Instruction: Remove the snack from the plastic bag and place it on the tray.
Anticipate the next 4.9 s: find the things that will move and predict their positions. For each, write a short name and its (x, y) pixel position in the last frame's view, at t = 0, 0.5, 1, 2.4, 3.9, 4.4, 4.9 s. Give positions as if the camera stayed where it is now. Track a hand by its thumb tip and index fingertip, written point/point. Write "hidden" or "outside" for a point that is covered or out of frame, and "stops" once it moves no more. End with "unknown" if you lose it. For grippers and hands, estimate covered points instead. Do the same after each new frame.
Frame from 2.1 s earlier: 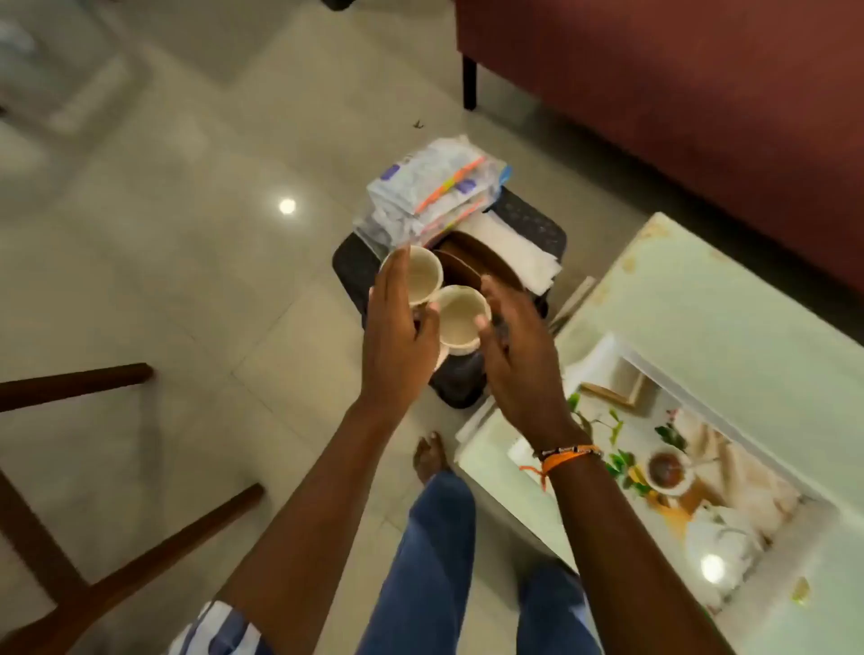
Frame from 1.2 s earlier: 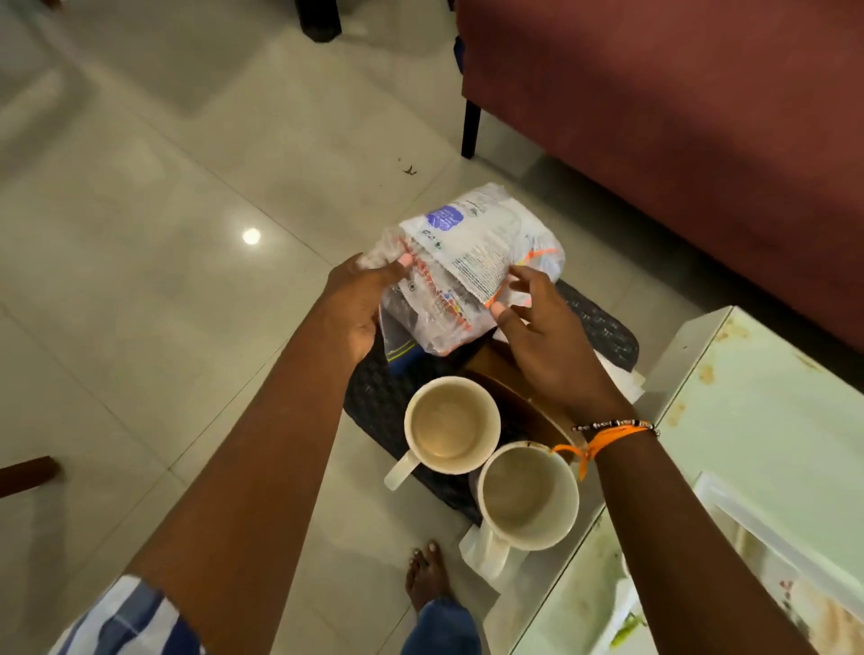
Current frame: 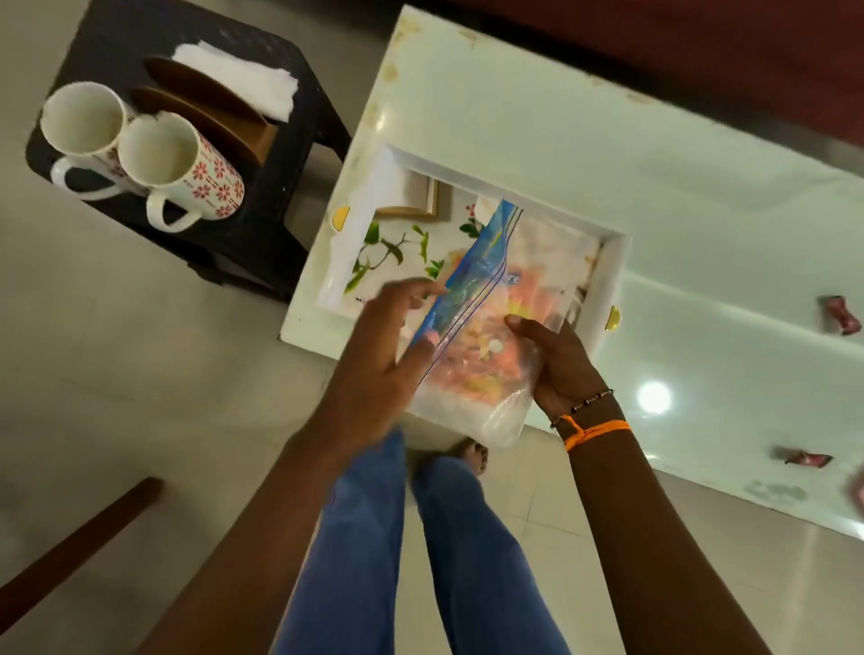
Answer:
clear zip bag with blue seal: (493, 324) (428, 335) (461, 314) (403, 327) (486, 341) (453, 337) (446, 310)
orange Kurkure snack packet: hidden hidden hidden hidden (492, 326) (419, 315) (517, 325)
left hand: (438, 337)/(450, 286) (434, 322)/(436, 308) (445, 299)/(457, 255) (399, 294)/(364, 229) (447, 316)/(433, 241) (403, 292)/(369, 227) (467, 313)/(459, 244)
right hand: (503, 323)/(503, 302) (452, 324)/(455, 295) (493, 304)/(502, 274) (396, 285)/(395, 282) (546, 324)/(545, 330) (381, 301)/(370, 294) (506, 322)/(500, 294)

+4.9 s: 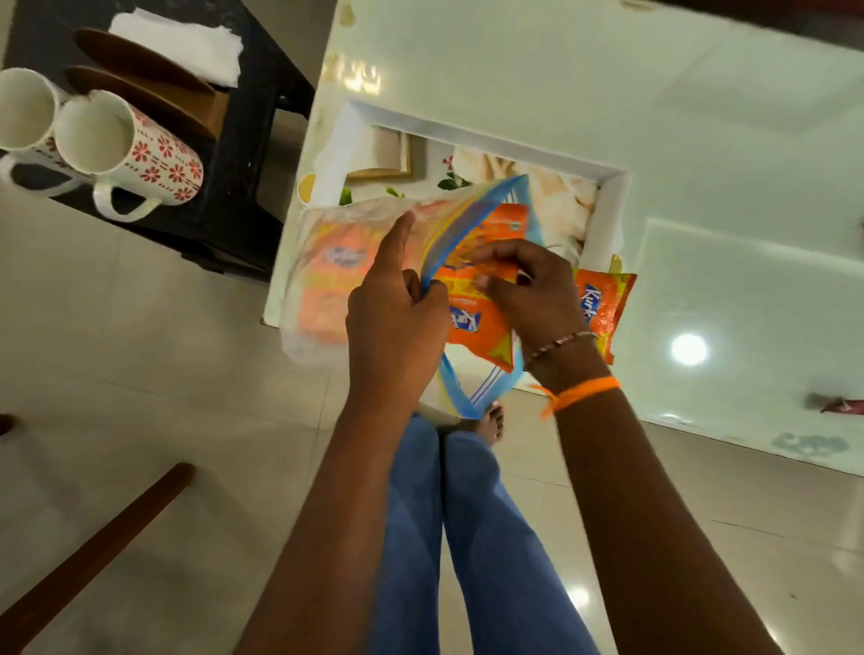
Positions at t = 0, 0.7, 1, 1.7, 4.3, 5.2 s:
clear zip bag with blue seal: (398, 277) (444, 288) (443, 289) (383, 319) (293, 307) (318, 300)
orange Kurkure snack packet: (475, 286) (576, 241) (610, 226) stops
orange Kurkure snack packet: hidden hidden hidden (351, 282) (502, 174) (502, 174)
orange Kurkure snack packet: hidden hidden hidden hidden (284, 286) (465, 302)
left hand: (427, 277)/(411, 200) (488, 288)/(459, 219) (484, 288)/(455, 218) (299, 294)/(252, 221) (292, 324)/(271, 243) (343, 310)/(310, 243)

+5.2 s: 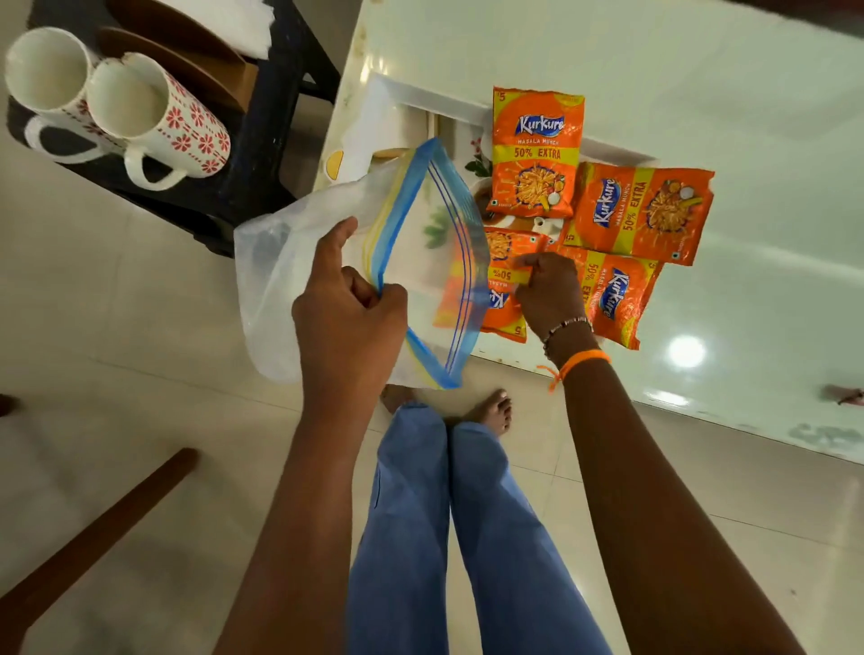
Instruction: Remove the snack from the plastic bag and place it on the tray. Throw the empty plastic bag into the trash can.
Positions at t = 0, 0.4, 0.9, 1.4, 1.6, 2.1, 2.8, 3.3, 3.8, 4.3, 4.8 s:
clear zip bag with blue seal: (362, 267) (418, 273) (518, 301) (596, 298) (642, 336) outside outside outside outside outside outside
left hand: (387, 279)/(356, 209) (461, 290)/(406, 231) (446, 260)/(449, 270) (541, 244)/(582, 159) (586, 279)/(634, 235) outside outside outside outside outside outside
right hand: (523, 289)/(517, 264) (414, 405)/(430, 362) (602, 309)/(603, 308) (707, 353)/(736, 299) (711, 383)/(763, 341) outside outside outside outside outside outside

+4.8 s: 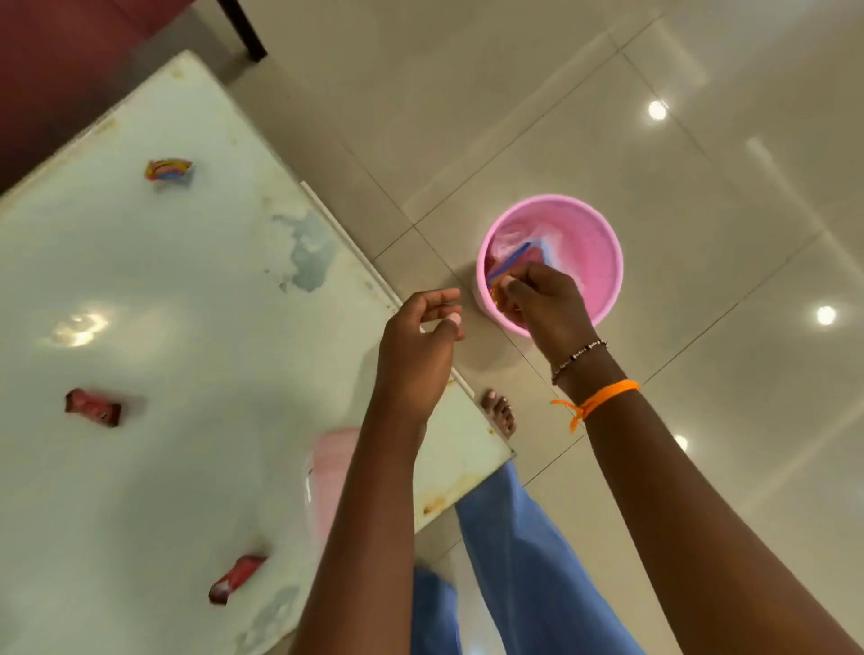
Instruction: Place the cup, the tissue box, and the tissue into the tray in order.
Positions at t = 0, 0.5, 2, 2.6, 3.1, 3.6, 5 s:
left hand: (452, 316)/(466, 291) outside outside outside outside outside outside
right hand: (505, 285)/(495, 293) outside outside outside outside outside outside

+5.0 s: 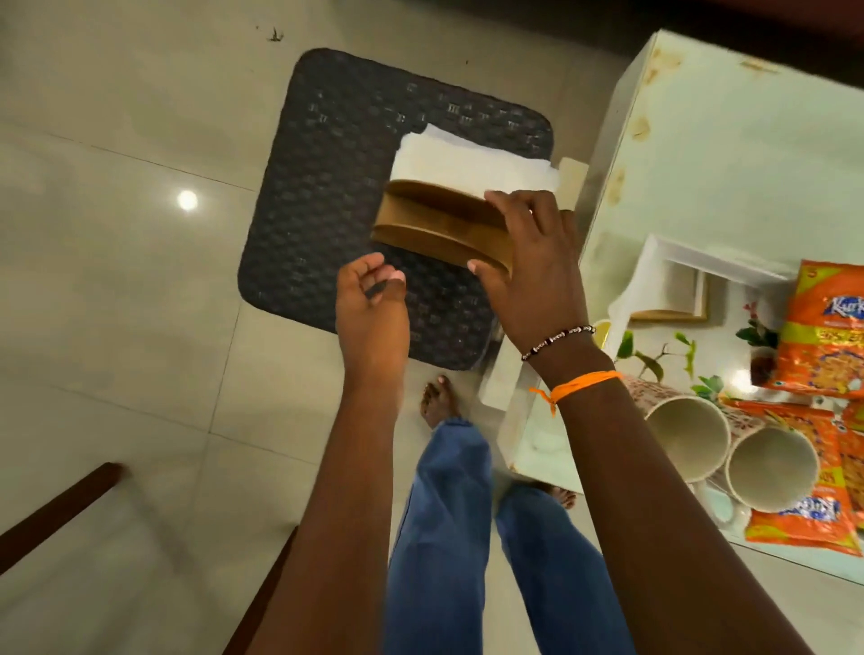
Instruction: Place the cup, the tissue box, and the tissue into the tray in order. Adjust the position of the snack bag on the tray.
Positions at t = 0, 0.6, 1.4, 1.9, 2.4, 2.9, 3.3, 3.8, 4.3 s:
brown wooden tissue holder: (445, 226) (569, 300) (669, 351) (669, 366) stops
folded white tissue: (473, 165) (473, 165) (473, 165) (473, 165) (474, 174) (641, 268) (736, 365) (721, 369) (721, 369)
left hand: (397, 268)/(385, 251) (511, 332)/(512, 300) (642, 358)/(648, 350) (579, 334)/(591, 316) (424, 230)/(437, 209) (571, 279)/(530, 244) (665, 360)/(652, 336) (673, 351)/(672, 299) (835, 350)/(819, 342)
right hand: (471, 257)/(492, 190) (648, 346)/(662, 294) (756, 406)/(772, 360) (688, 330)/(697, 308) (516, 191)/(537, 197) (695, 291)/(713, 260) (786, 385)/(798, 360) (855, 401)/(858, 376) (859, 374)/outside

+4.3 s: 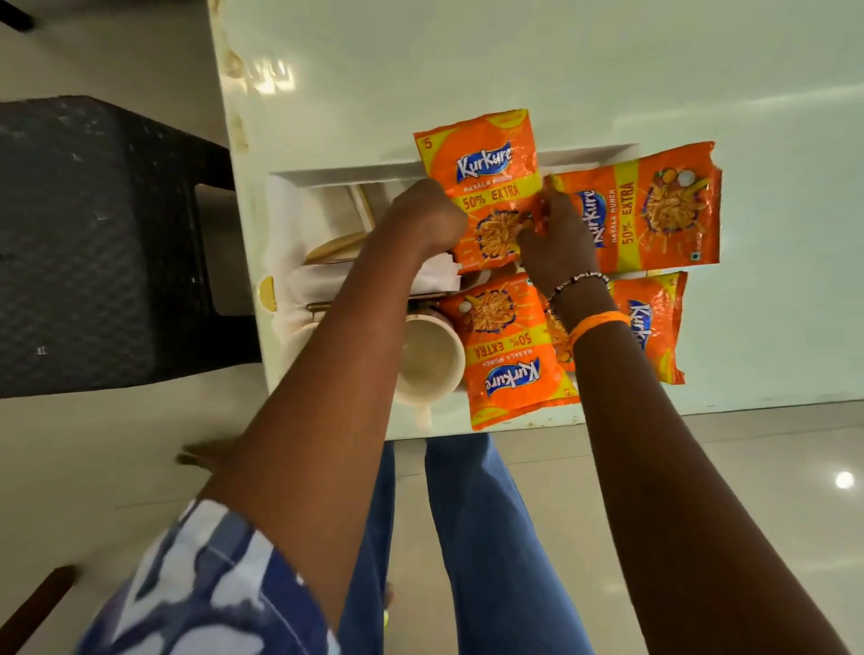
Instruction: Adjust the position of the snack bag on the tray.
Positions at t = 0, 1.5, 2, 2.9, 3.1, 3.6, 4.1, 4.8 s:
orange Kurkure snack packet: (637, 327) (611, 324) (633, 317) (639, 325) stops
orange Kurkure snack packet: (483, 189) (502, 163) stops
orange Kurkure snack packet: (510, 351) (510, 351) (510, 351) (507, 333) (509, 336) (515, 327) stops
white printed serving tray: (459, 270) (459, 270) (459, 270) (459, 270) (459, 270) (459, 270) (459, 270) (711, 117)
left hand: (467, 212)/(465, 208) (591, 333)/(580, 290) (580, 368)/(574, 312) (517, 415)/(524, 352) (514, 423)/(518, 372) (317, 399)/(321, 384) (326, 392)/(314, 369) (519, 262)/(513, 241)
right hand: (524, 222)/(540, 185) (668, 297)/(659, 299) (723, 306)/(735, 295) (560, 401)/(563, 393) (579, 396)/(583, 393) (621, 372)/(629, 351) (625, 364)/(630, 345) (843, 235)/outside

